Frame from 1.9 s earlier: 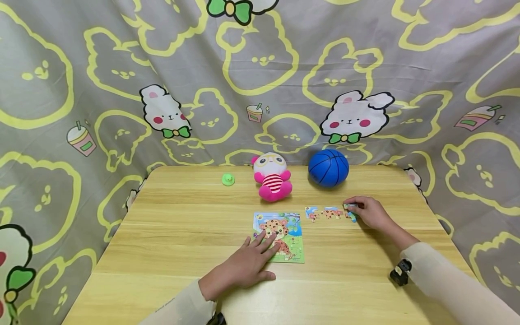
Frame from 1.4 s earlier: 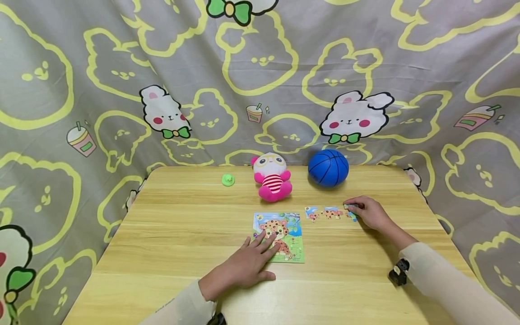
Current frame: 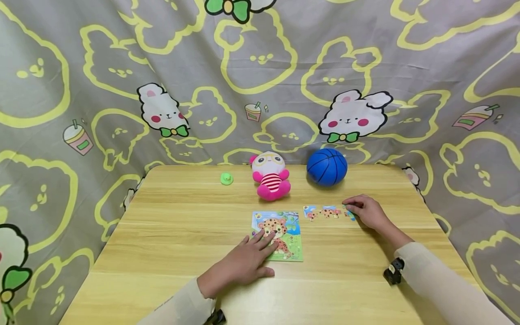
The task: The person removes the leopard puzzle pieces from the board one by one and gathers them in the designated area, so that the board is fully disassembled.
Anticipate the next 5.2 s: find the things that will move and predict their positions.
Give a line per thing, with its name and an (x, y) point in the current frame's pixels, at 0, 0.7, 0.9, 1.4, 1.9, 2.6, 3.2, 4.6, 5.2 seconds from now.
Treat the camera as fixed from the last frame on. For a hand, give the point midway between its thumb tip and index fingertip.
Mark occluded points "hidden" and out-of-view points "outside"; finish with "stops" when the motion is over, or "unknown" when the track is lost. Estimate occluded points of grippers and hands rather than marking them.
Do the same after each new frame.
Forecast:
right hand: (347, 205) (344, 203) (339, 204) (318, 211) (291, 219) (268, 230) (265, 234) (265, 232) (265, 230)

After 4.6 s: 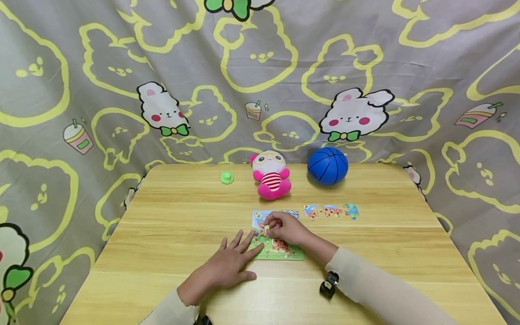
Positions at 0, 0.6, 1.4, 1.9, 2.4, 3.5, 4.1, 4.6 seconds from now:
puzzle piece with leopard cheek and purple detail: (262, 231) (262, 231) (263, 231) (269, 229) (282, 228) (312, 230) stops
right hand: (265, 231) (265, 229) (266, 227) (274, 225) (288, 225) (316, 226) stops

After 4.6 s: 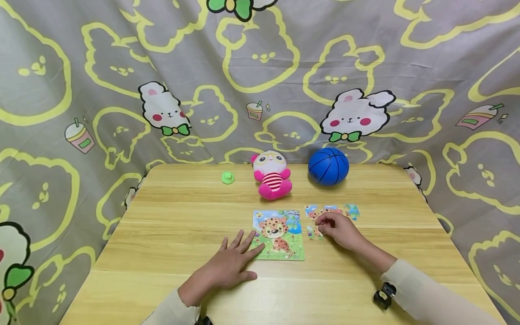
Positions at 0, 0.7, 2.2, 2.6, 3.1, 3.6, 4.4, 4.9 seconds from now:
right hand: (319, 228) (319, 230) (309, 227) (299, 226) (285, 229) (279, 232) stops

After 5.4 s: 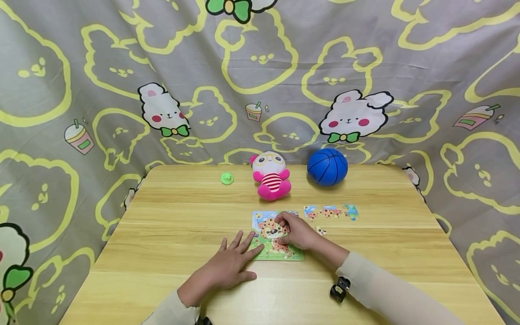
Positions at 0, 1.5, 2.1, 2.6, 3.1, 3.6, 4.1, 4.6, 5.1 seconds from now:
puzzle piece with leopard nose: (277, 232) (279, 230) (294, 228) (310, 231) (325, 232) (334, 232) stops
right hand: (276, 234) (281, 225) (295, 223) (311, 224) (327, 224) (336, 223) stops

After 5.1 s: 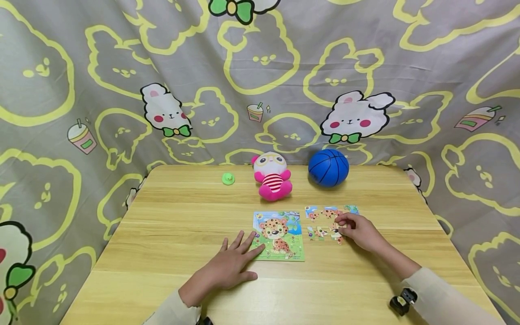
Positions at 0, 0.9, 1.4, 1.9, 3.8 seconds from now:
right hand: (338, 227) (328, 225) (309, 228) (294, 231) (287, 233)

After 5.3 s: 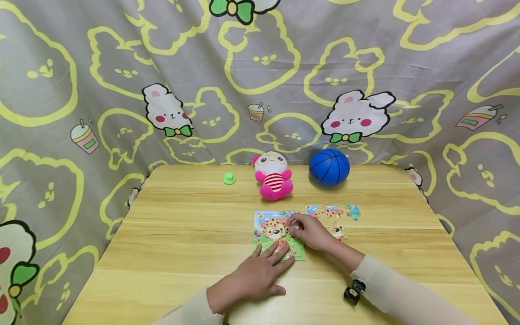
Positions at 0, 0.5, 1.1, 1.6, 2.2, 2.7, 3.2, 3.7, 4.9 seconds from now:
green puzzle piece with pond: (294, 230) (295, 230) (297, 226) (308, 228) (324, 228) (341, 229) (354, 231) stops
right hand: (288, 230) (288, 229) (294, 222) (305, 222) (324, 222) (341, 223) (356, 225) stops

